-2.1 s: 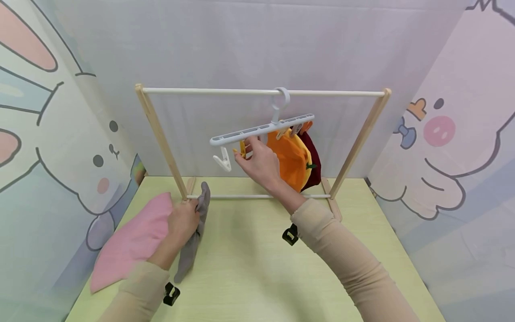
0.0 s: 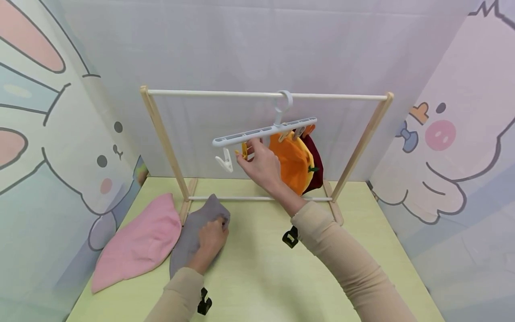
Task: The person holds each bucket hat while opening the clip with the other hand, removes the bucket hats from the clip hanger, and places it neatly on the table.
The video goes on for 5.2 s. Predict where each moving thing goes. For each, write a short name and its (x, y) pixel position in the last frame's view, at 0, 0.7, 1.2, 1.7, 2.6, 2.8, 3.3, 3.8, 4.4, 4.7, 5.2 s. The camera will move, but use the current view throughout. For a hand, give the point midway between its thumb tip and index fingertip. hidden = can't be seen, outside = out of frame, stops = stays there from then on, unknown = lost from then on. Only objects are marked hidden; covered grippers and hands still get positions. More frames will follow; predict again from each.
left hand: (223, 230) (228, 234) (228, 238) (229, 240) (230, 241) (229, 242) (231, 242) (237, 231) (243, 216) (248, 209) (258, 198)
right hand: (240, 150) (240, 149) (239, 148) (238, 146) (241, 152) (245, 152) (256, 154) (265, 154) (277, 152) (282, 153) (291, 154)

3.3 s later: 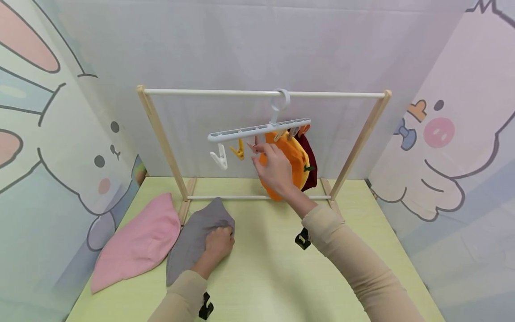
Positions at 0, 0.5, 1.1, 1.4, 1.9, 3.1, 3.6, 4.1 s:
left hand: (229, 241) (235, 230) (241, 215) (246, 209) (256, 198) (273, 173) (274, 172) (276, 169)
right hand: (253, 153) (262, 153) (274, 151) (280, 152) (288, 153) (296, 159) stops

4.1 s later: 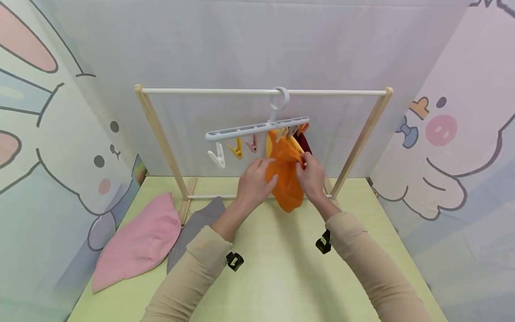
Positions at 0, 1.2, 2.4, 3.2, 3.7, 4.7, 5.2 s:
orange bucket hat: (286, 175) (282, 192) (277, 196) stops
left hand: (275, 169) (280, 146) stops
right hand: (299, 160) (292, 167) (285, 173) (281, 175) stops

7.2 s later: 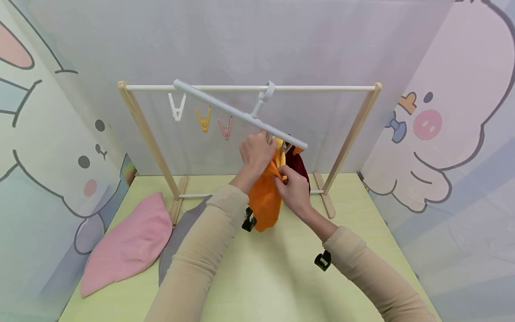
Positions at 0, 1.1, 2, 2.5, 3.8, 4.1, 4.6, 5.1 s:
orange bucket hat: (266, 197) (269, 208) (272, 213) (270, 214) (260, 225) (259, 229) (265, 236) (266, 240)
right hand: (276, 176) (275, 182) (274, 185) (273, 186) (266, 196) (267, 200) (275, 204) (280, 208)

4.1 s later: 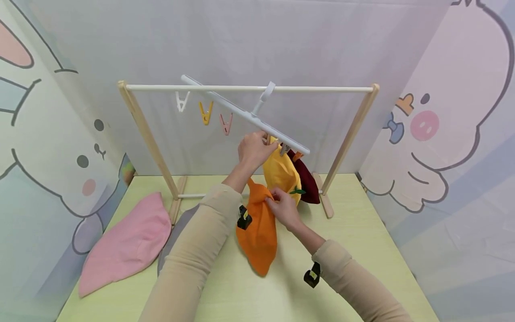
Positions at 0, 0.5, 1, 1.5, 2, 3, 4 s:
orange bucket hat: (258, 228) (263, 236) (264, 239) (264, 239) (257, 240) (252, 243) (253, 243)
right hand: (266, 200) (274, 204) (279, 208) (282, 210) (276, 212) (270, 213) (272, 221)

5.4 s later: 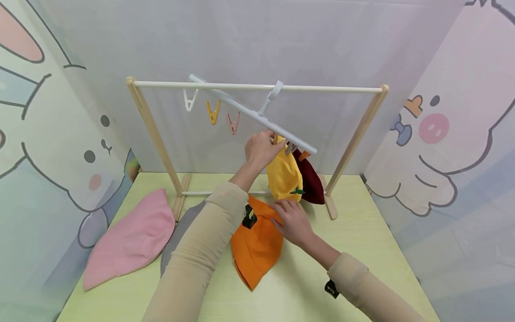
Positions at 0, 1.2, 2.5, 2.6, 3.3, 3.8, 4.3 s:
yellow bucket hat: (284, 175) (284, 175) (284, 178) (284, 178) (286, 183) (287, 188) (291, 191)
right hand: (271, 215) (290, 185) (296, 180) (296, 180) (302, 182) (306, 183) (311, 184)

